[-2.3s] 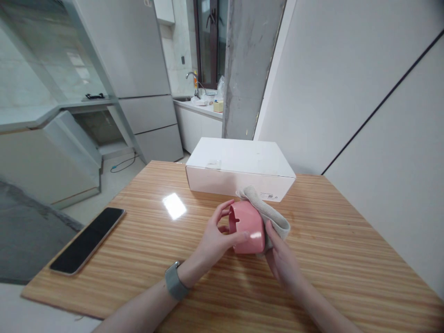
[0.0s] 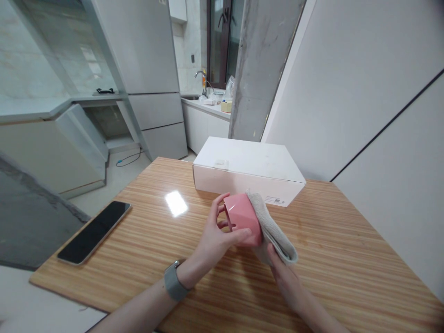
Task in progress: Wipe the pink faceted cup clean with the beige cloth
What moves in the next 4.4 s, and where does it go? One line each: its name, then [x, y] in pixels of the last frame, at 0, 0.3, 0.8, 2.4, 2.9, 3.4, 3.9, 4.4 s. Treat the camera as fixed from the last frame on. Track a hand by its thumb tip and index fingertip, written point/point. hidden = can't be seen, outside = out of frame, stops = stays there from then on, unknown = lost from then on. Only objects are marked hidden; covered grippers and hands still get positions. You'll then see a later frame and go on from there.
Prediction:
pink faceted cup: [243, 219] [246, 218] [243, 218] [235, 218] [240, 213] [235, 214] [245, 222] [259, 236]
beige cloth: [273, 231] [278, 226] [274, 230] [263, 240] [262, 236] [261, 233] [279, 218] [278, 215]
left hand: [250, 231]/[229, 195] [259, 244]/[227, 193] [258, 239]/[230, 197] [237, 217]/[237, 199] [247, 233]/[235, 197] [231, 206]/[238, 199] [233, 212]/[240, 202] [268, 268]/[249, 208]
right hand: [265, 243]/[254, 229] [276, 228]/[262, 217] [268, 234]/[258, 225] [258, 260]/[250, 234] unknown

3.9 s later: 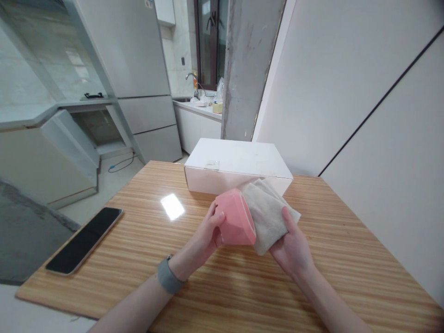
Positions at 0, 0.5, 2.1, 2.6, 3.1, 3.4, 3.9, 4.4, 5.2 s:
pink faceted cup: [235, 218] [249, 231] [236, 221] [237, 217] [233, 212] [235, 213] [233, 212] [231, 209] [236, 214]
beige cloth: [268, 213] [266, 210] [266, 226] [264, 229] [260, 234] [260, 236] [261, 233] [257, 231] [330, 314]
left hand: [223, 210]/[231, 200] [257, 261]/[240, 206] [248, 239]/[226, 199] [247, 241]/[227, 194] [243, 231]/[218, 191] [242, 234]/[224, 192] [241, 233]/[217, 189] [238, 228]/[216, 187] [246, 232]/[222, 190]
right hand: [279, 205]/[266, 199] [269, 212]/[246, 214] [268, 220]/[248, 214] [270, 214]/[250, 213] [267, 212]/[251, 208] [268, 211]/[252, 207] [266, 212]/[251, 208] [265, 209]/[249, 207] [335, 280]/[326, 274]

